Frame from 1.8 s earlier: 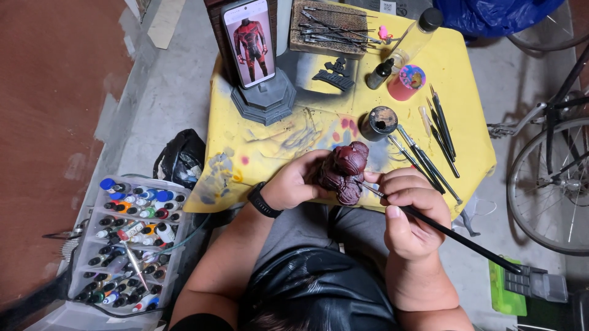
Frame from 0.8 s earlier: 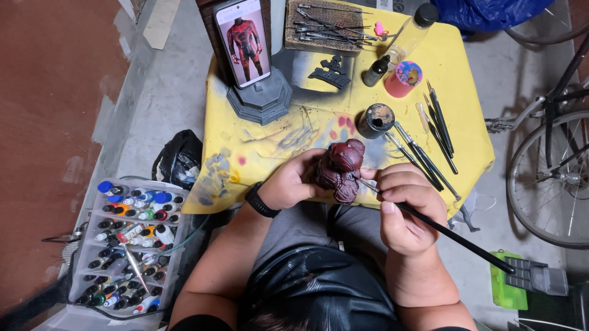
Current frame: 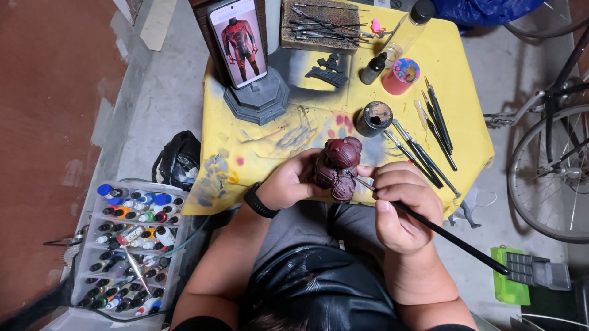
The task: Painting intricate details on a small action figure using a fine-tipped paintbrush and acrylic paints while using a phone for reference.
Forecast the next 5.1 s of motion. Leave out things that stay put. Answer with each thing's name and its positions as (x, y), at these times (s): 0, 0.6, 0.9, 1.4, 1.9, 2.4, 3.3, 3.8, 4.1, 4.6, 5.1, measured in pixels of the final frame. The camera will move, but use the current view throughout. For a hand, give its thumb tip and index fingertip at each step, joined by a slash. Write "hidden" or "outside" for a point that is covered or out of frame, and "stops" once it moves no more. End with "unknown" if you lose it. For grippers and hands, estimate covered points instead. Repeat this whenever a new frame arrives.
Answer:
dark red action figure bust: (337, 169) (323, 174) (315, 170) (319, 175) (299, 151) (299, 146) (301, 157) (299, 161) (299, 162) (308, 162) (321, 163)
long black paintbrush: (430, 224) (439, 220) (429, 231) (417, 249) (453, 175) (437, 162) (433, 162) (434, 162) (434, 163) (435, 163) (441, 223)
left hand: (329, 193)/(334, 153) (317, 187)/(319, 162) (303, 170)/(329, 156) (303, 182)/(328, 157) (276, 166)/(318, 164) (277, 163)/(313, 158) (284, 151)/(313, 152) (291, 148)/(309, 154) (292, 148)/(311, 154) (290, 155)/(313, 147) (286, 166)/(314, 144)
right hand: (382, 202)/(383, 197) (386, 214)/(383, 208) (383, 225)/(377, 219) (377, 244)/(372, 234) (424, 164)/(427, 162) (412, 153)/(411, 154) (407, 155)/(407, 155) (406, 155)/(406, 155) (407, 154)/(407, 155) (407, 154)/(408, 155) (394, 209)/(398, 204)

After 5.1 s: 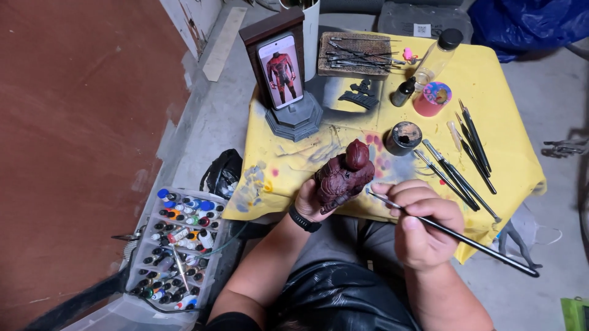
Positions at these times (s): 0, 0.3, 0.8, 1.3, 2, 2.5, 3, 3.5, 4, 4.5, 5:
dark red action figure bust: (345, 177) (344, 175) (347, 177) (350, 178) (349, 178) (348, 179) (349, 177) (349, 175) (349, 165) (351, 165) (350, 149)
long black paintbrush: (451, 233) (437, 230) (432, 230) (426, 232) (430, 234) (432, 235) (433, 230) (433, 229) (476, 219) (448, 210) (455, 204)
left hand: (312, 178)/(338, 159) (314, 177)/(338, 158) (317, 178)/(341, 157) (319, 182)/(339, 161) (319, 182)/(341, 161) (319, 182)/(341, 162) (320, 182)/(340, 162) (319, 181)/(340, 161) (323, 187)/(325, 160) (346, 190)/(322, 162) (344, 171)/(323, 153)
right hand: (406, 217)/(410, 213) (392, 208)/(395, 204) (387, 203)/(390, 199) (381, 201)/(385, 198) (384, 202)/(386, 199) (385, 203)/(387, 201) (387, 202)/(389, 200) (387, 204)/(389, 202) (447, 200)/(451, 196) (438, 187)/(429, 179) (454, 185)/(438, 171)

